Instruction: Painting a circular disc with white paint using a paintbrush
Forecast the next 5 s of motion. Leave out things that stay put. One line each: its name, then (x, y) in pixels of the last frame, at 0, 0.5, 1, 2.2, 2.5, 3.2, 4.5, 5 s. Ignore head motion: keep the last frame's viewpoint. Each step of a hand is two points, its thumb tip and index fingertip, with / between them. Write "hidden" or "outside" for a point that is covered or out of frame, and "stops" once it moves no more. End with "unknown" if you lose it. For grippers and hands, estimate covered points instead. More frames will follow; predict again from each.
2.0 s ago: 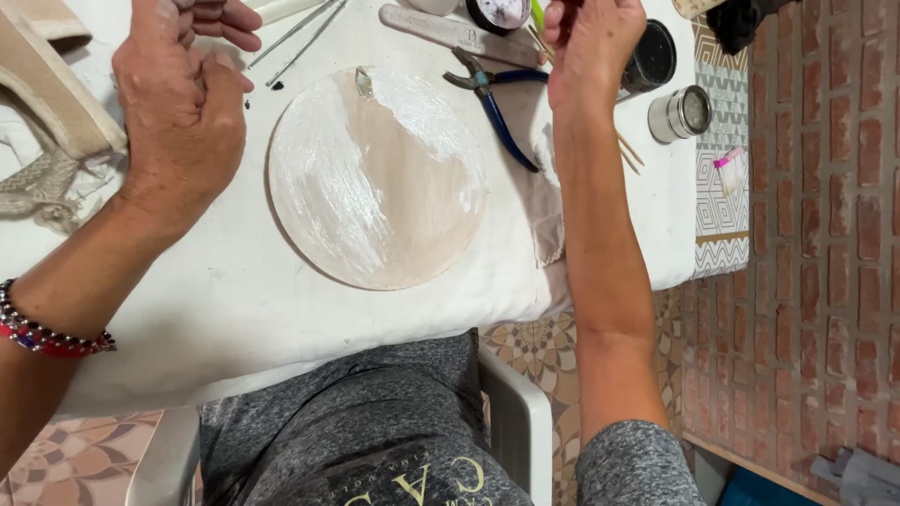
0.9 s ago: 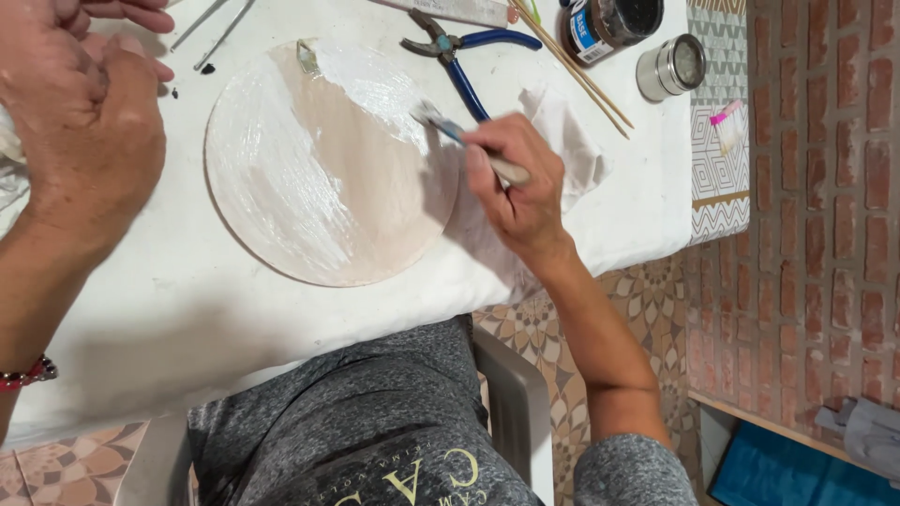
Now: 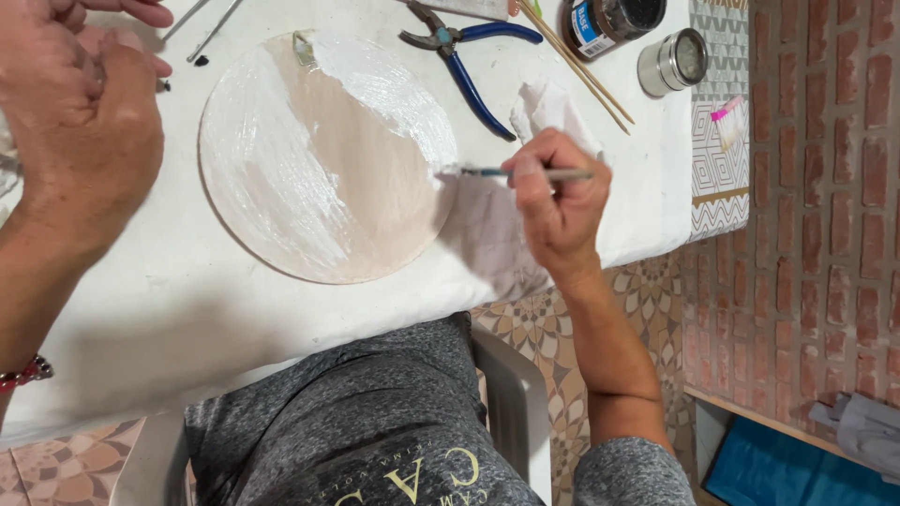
paintbrush with wooden handle and blue band: (515, 173) (489, 216) (495, 151) (477, 182) (475, 262) (479, 277) (460, 273) (461, 101)
left hand: (115, 46)/(132, 7) (107, 36)/(124, 9) (109, 40)/outside (107, 43)/(143, 9) (106, 36)/(104, 123) (109, 31)/(116, 128) (122, 46)/(102, 108) (112, 36)/(92, 97)
right hand: (526, 154)/(511, 174) (491, 213)/(485, 228) (493, 139)/(488, 172) (474, 197)/(464, 176) (489, 266)/(456, 259) (485, 284)/(467, 267) (458, 278)/(441, 271) (464, 98)/(457, 100)

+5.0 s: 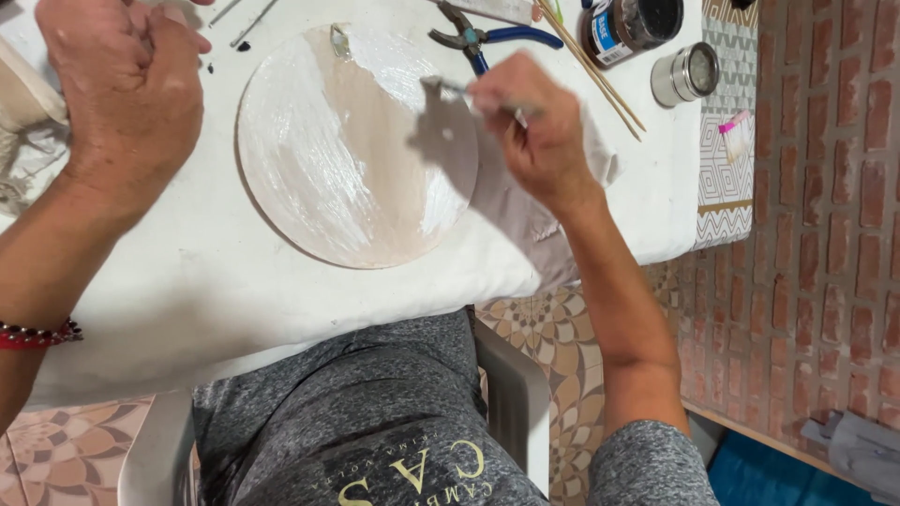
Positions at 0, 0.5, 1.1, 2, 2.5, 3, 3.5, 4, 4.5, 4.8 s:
paintbrush with wooden handle and blue band: (484, 97) (479, 127) (501, 192) (531, 113) hidden hidden hidden (497, 85) (449, 193) (452, 74)
left hand: (155, 18)/(134, 75) (155, 17)/(155, 67) (160, 17)/(180, 42) (158, 26)/outside (156, 28)/outside (152, 28)/outside (154, 28)/outside (157, 25)/outside (159, 24)/outside (154, 21)/outside
right hand: (487, 94)/(480, 97) (475, 112)/(478, 143) (498, 183)/(494, 205) (518, 100)/(519, 121) unknown

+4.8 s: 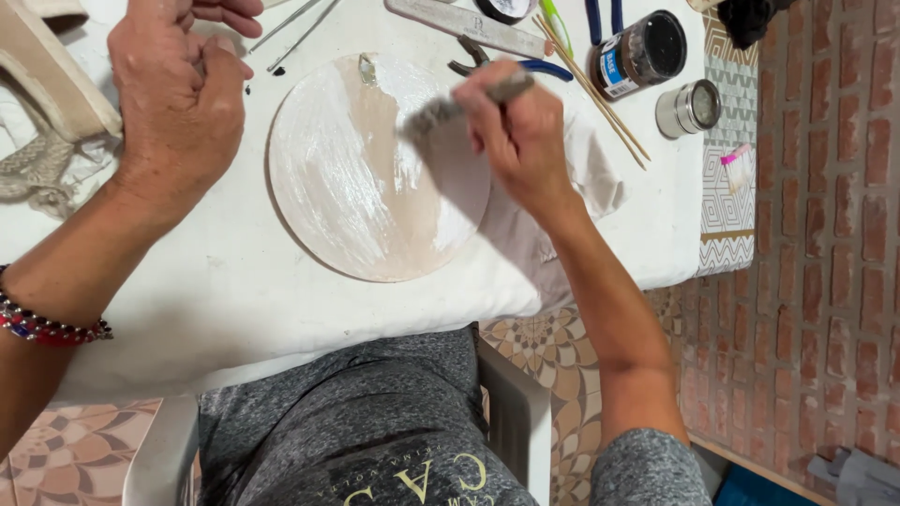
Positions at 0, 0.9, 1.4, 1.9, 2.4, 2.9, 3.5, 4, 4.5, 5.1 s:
paintbrush with wooden handle and blue band: (471, 101) (412, 155) (406, 159) (415, 174) (415, 176) (444, 163) (448, 165) (484, 165) hidden hidden
left hand: (205, 48)/(230, 11) (204, 47)/(230, 0) (206, 48)/(234, 3) (209, 47)/(240, 10) (210, 47)/(237, 4) (209, 46)/(236, 3) (207, 50)/outside (210, 51)/outside (204, 44)/outside (205, 49)/outside
right hand: (476, 91)/(460, 107) (405, 143)/(397, 147) (403, 146)/(399, 156) (405, 167)/(402, 180) (407, 166)/(400, 178) (435, 153)/(437, 174) (444, 156)/(437, 165) (476, 162)/(461, 178) unknown

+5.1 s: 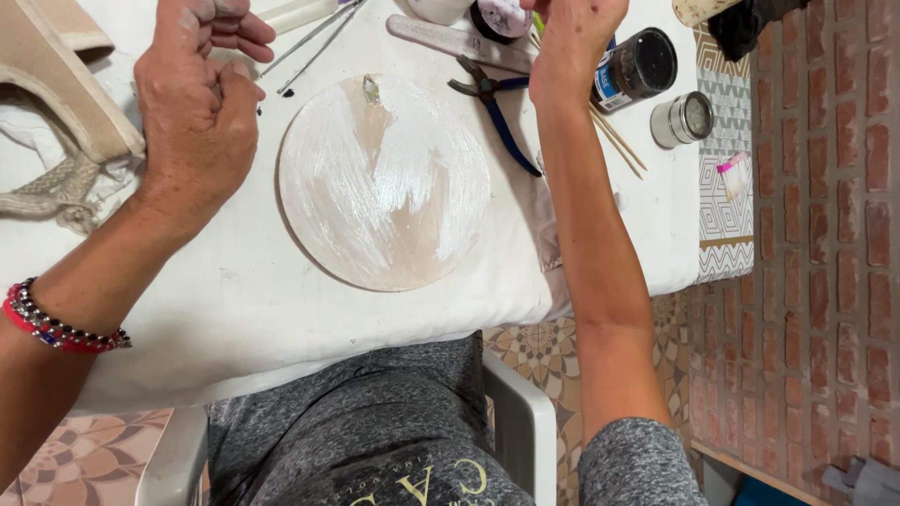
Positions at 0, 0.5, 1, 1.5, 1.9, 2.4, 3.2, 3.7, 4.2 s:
paintbrush with wooden handle and blue band: hidden hidden (531, 88) (435, 211) (414, 148) (419, 145) (438, 134) (444, 142) (433, 118)
left hand: (224, 72)/(242, 12) (222, 69)/(240, 15) (223, 74)/(252, 33) (225, 61)/(262, 60) (223, 67)/(255, 44) (227, 61)/(262, 72) (226, 72)/(261, 55) (229, 68)/(250, 111) (231, 67)/(237, 115)
right hand: outside outside/(584, 10) (551, 75)/(538, 78) (438, 218)/(434, 216) (414, 158)/(416, 154) (420, 150)/(417, 154) (437, 133)/(435, 140) (448, 136)/(443, 149) (432, 122)/(427, 124)

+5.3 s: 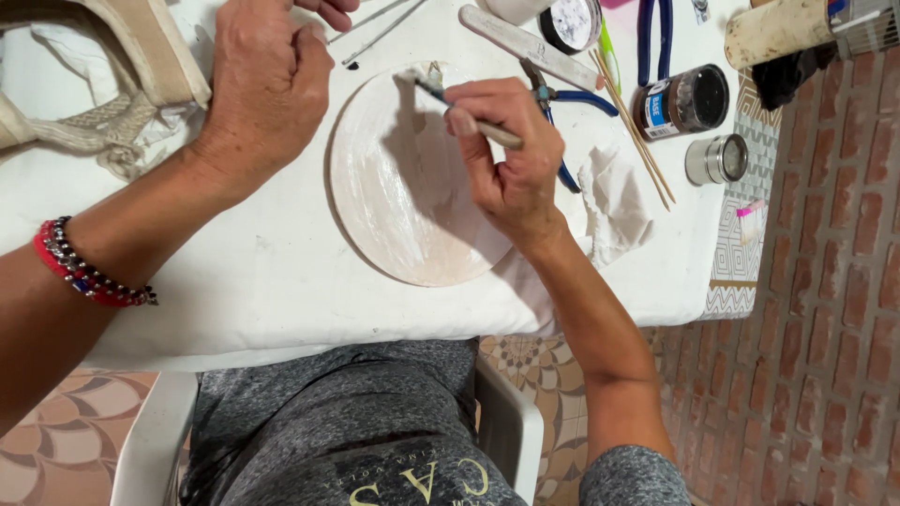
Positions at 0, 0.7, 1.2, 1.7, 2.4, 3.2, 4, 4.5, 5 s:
paintbrush with wooden handle and blue band: (461, 111) (494, 149) (497, 165) (504, 157) (493, 239) (466, 70) (445, 189) (454, 203) (708, 81)
left hand: (298, 33)/(338, 14) (303, 31)/(336, 44) (304, 31)/(341, 46) (291, 42)/(289, 87) (293, 36)/(283, 97) (295, 29)/(308, 59) (300, 26)/(273, 95) (308, 17)/(278, 96) (296, 25)/(330, 47)
right hand: (460, 115)/(456, 115) (498, 135)/(492, 153) (499, 163)/(491, 173) (504, 158)/(492, 164) (487, 231)/(488, 245) (477, 60)/(457, 64) (431, 177)/(436, 193) (458, 210)/(453, 217) (710, 60)/(693, 53)

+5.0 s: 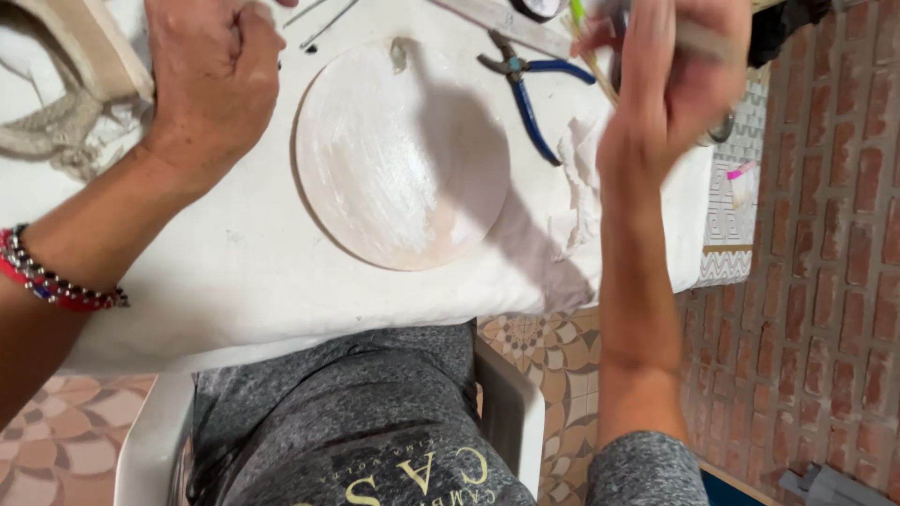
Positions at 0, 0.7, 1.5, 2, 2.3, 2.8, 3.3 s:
paintbrush with wooden handle and blue band: (661, 28) outside outside (490, 221) (512, 246) (511, 172) (511, 142)
left hand: (240, 9)/(279, 29) (237, 17)/outside (243, 12)/outside (235, 21)/(232, 82) (237, 12)/(223, 88) (233, 27)/(230, 79) (235, 23)/(228, 71)
right hand: (660, 5)/(644, 0) outside outside (489, 218)/(499, 224) (506, 229)/(505, 236) (497, 160)/(489, 158) (495, 130)/(498, 136)

